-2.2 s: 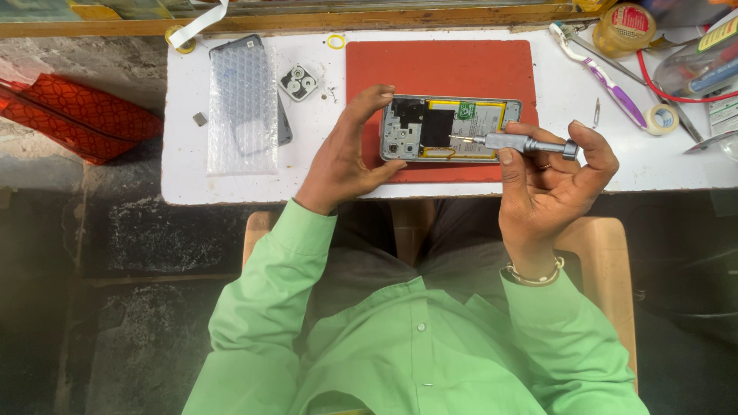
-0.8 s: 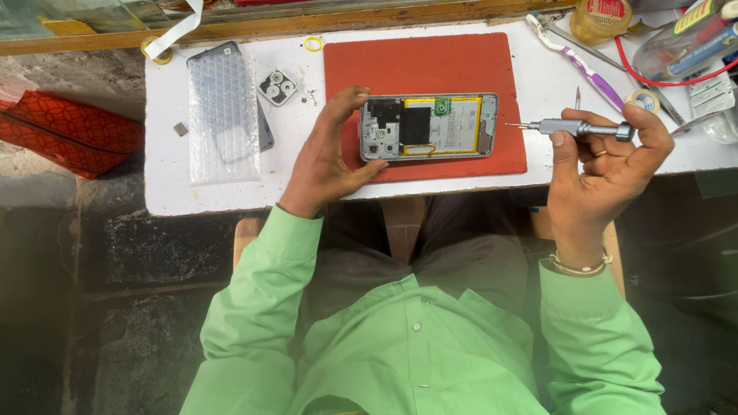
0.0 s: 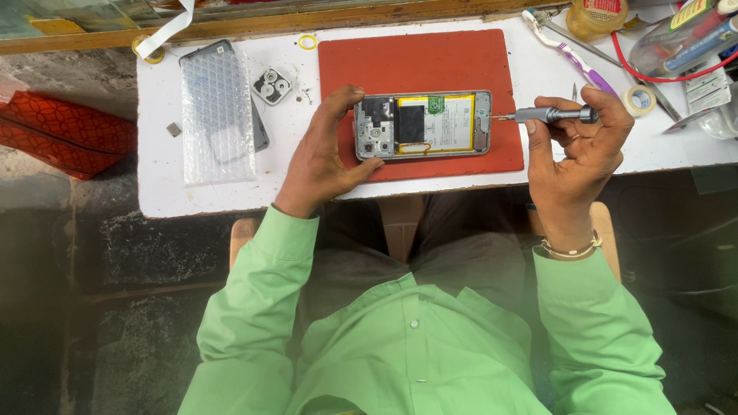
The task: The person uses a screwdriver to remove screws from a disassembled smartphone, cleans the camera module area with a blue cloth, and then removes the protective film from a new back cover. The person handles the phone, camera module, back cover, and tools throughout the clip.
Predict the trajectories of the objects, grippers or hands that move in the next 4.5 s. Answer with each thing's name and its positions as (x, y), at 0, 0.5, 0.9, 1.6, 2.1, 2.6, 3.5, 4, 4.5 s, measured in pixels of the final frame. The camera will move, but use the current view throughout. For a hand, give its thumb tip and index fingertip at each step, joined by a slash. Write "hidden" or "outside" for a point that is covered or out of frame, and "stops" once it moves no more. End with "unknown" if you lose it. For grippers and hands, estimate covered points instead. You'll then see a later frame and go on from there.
silver precision screwdriver: (547, 114) (544, 112) (530, 102) (504, 81) (499, 80) (507, 79) (507, 93) (506, 90) (584, 94)
square camera lens cover: (271, 86) (271, 86) (271, 86) (271, 86) (271, 86) (271, 86) (214, 51) (174, 83) (272, 100)
left hand: (378, 163)/(357, 93) (378, 164)/(357, 94) (378, 164)/(353, 94) (379, 166)/(360, 99) (379, 166)/(361, 98) (371, 150)/(354, 97) (207, 49)/(210, 34) (170, 76)/(181, 79) (271, 101)/(258, 81)
right hand: (529, 119)/(583, 101) (528, 115)/(575, 96) (519, 109)/(556, 71) (493, 89)/(520, 35) (490, 92)/(516, 38) (481, 89)/(520, 30) (494, 94)/(517, 43) (497, 97)/(522, 49) (558, 90)/(609, 85)

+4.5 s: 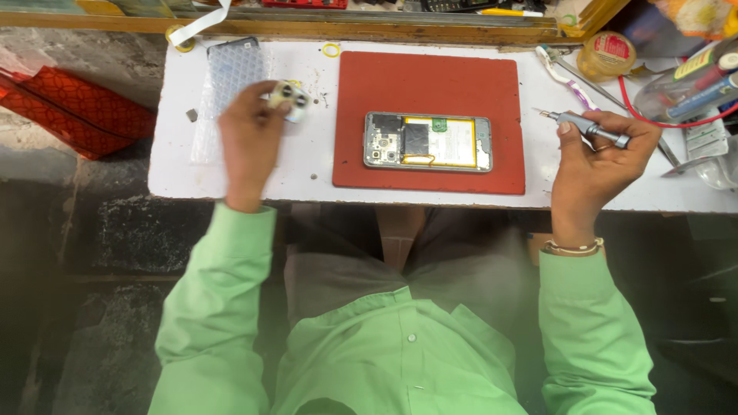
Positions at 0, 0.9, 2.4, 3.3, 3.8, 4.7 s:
silver precision screwdriver: (587, 127) (566, 126) (540, 123) (545, 126) stops
square camera lens cover: (289, 100) (316, 112) (316, 112) (316, 112) (318, 114) (374, 87)
grey phone back cover: (236, 71) (227, 71) (258, 93) stops
clear bubble wrap sleeve: (226, 99) (214, 77) (221, 94) stops
left hand: (289, 101)/(279, 81) (243, 75)/(190, 45) (372, 169)/(361, 140) (273, 123)/(220, 79) (312, 127)/(325, 89) (369, 96)/(373, 91)
right hand: (564, 124)/(613, 124) (553, 129)/(575, 135) (544, 134)/(550, 126) (477, 155)/(496, 130) (491, 191)/(506, 168) (736, 170)/outside

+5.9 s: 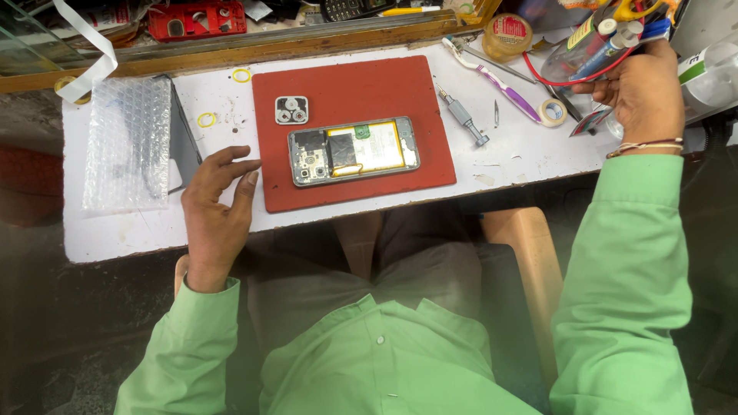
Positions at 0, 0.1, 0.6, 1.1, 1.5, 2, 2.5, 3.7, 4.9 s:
silver precision screwdriver: (462, 118) (462, 118) (462, 118) (462, 118) (462, 118) (462, 118) (462, 118) (322, 106) (302, 79)
small blue cloth: (656, 29) (654, 28) (667, 56) (409, 152) (390, 179) (282, 127) (270, 113) (299, 109) (289, 110)
purple and white toothbrush: (494, 81) (494, 81) (494, 81) (494, 81) (494, 81) (489, 78) (480, 86) (412, 103) (412, 103)
left hand: (254, 174)/(256, 164) (258, 176)/(259, 165) (271, 178)/(269, 161) (414, 166)/(417, 145) (388, 193)/(388, 163) (290, 132)/(277, 112) (266, 121)/(263, 113) (293, 125)/(301, 114) (281, 118)/(289, 108)
right hand: (602, 54)/(609, 16) (602, 46)/(593, 31) (674, 87)/(702, 58) (423, 165)/(453, 141) (407, 174)/(422, 164) (496, 122)/(510, 101) (493, 119)/(498, 110) (333, 106)/(328, 98) (295, 85)/(304, 76)

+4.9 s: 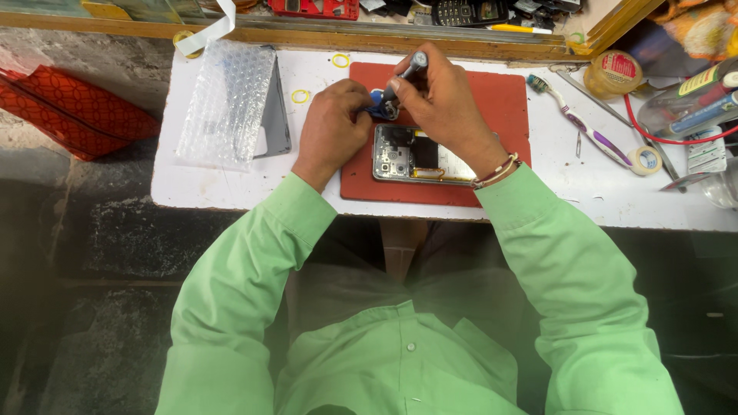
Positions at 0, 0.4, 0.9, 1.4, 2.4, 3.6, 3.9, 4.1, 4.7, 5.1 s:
silver precision screwdriver: (406, 76) (420, 74) (479, 186) (431, 187) (444, 193) (548, 137) (573, 123) stops
square camera lens cover: (386, 105) (386, 105) (386, 105) (386, 105) (386, 105) (386, 105) (384, 101) (396, 93) (418, 155) (402, 155)
small blue cloth: (376, 103) (379, 99) (379, 154) (383, 166) (395, 166) (310, 117) stops
left hand: (367, 109)/(376, 101) (374, 112)/(379, 102) (363, 174)/(373, 158) (369, 182)/(380, 170) (381, 182)/(391, 170) (312, 144)/(306, 113) (313, 145)/(305, 104) (318, 146)/(311, 107) (409, 188)/(402, 135) (402, 177)/(387, 146)
right hand: (391, 80)/(401, 73) (412, 72)/(419, 63) (456, 192)/(469, 171) (408, 188)/(419, 172) (422, 192)/(434, 178) (513, 107)/(531, 93) (381, 107)/(384, 74) (395, 101)/(395, 90) (427, 172)/(433, 138) (418, 173)/(428, 149)

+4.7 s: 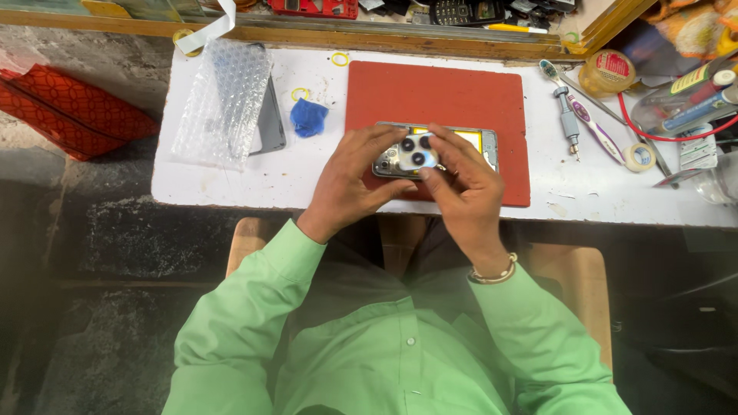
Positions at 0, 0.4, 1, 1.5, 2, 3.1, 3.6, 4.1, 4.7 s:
square camera lens cover: (417, 152) (401, 152) (393, 158) stops
left hand: (408, 185)/(400, 133) (400, 174)/(386, 144) (368, 152)/(376, 138) (374, 159)/(378, 140) (382, 172)/(385, 140) (369, 183)/(384, 160) (361, 185)/(383, 156) (368, 183)/(387, 164) (362, 183)/(386, 161)
right hand: (426, 169)/(431, 136) (416, 171)/(426, 147) (399, 144)/(387, 135) (405, 151)/(405, 139) (408, 175)/(405, 160) (420, 178)/(409, 173) (422, 178)/(404, 166) (442, 170)/(434, 139) (414, 179)/(408, 157)

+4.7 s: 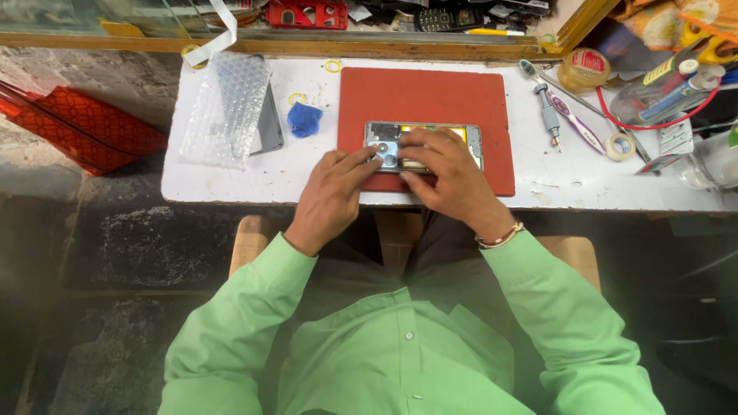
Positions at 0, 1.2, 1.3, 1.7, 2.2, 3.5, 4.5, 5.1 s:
disassembled smartphone: (423, 146) (423, 146) (423, 146) (423, 146) (429, 129) (423, 87) stops
square camera lens cover: (384, 153) (394, 131) (394, 131) (394, 131) (396, 133) (384, 93) stops
grey phone back cover: (258, 106) (258, 106) (250, 103) (288, 77) (525, 75) (413, 151) (433, 193) (432, 190)
clear bubble wrap sleeve: (225, 110) (225, 84) (224, 82) (225, 83) (223, 116) stops
left hand: (357, 181)/(378, 160) (231, 109)/(208, 102) (225, 108)/(209, 103) (243, 107)/(200, 104) (414, 164)/(403, 96) (380, 143)/(353, 113) (419, 134)/(404, 142) (416, 135)/(400, 142)
right hand: (405, 176)/(399, 156) (252, 124)/(272, 97) (237, 118)/(261, 80) (308, 101)/(325, 35) (552, 142)/(554, 115) (442, 151)/(443, 146) (436, 170)/(430, 165) (437, 165)/(429, 154)

